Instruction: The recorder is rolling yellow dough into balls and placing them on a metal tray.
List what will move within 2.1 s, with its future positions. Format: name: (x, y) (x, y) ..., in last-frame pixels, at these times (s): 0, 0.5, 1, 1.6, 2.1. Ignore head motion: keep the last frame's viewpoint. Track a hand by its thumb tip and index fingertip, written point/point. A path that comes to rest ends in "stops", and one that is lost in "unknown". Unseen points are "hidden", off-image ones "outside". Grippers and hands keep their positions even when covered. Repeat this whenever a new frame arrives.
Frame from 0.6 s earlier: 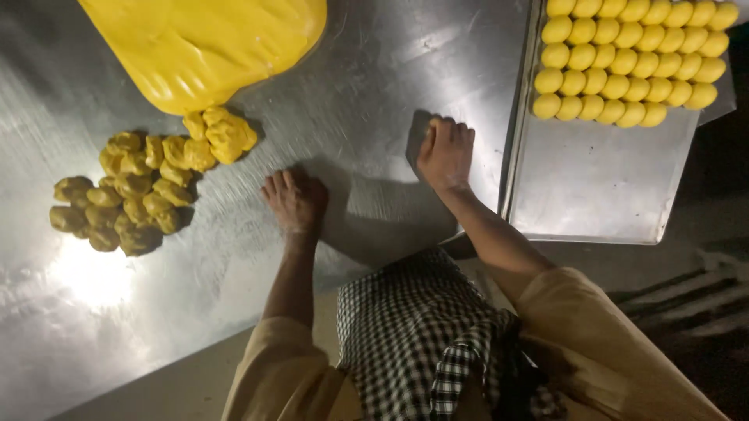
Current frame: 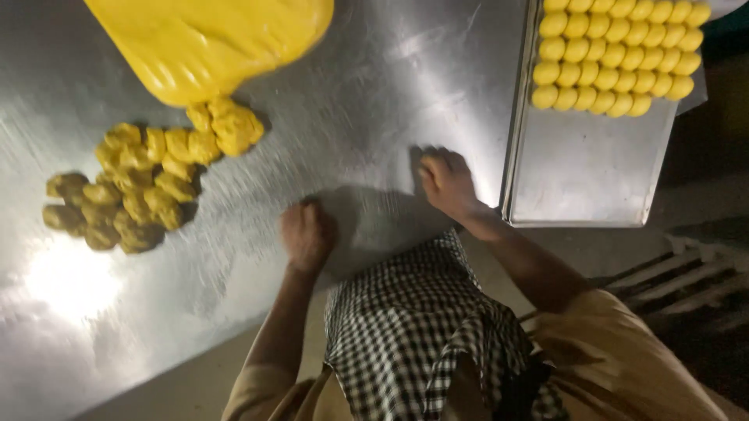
yellow dough ball: hidden hidden hidden (400, 125) (541, 215)
left hand: (325, 209)/(318, 200) (318, 116)/(313, 114) (313, 200)/(307, 185) (343, 133)/(333, 116) (566, 141)/(584, 115)
right hand: (422, 165)/(424, 157) (435, 84)/(439, 73) (425, 169)/(428, 163) (395, 124)/(398, 109) (533, 225)/(534, 208)

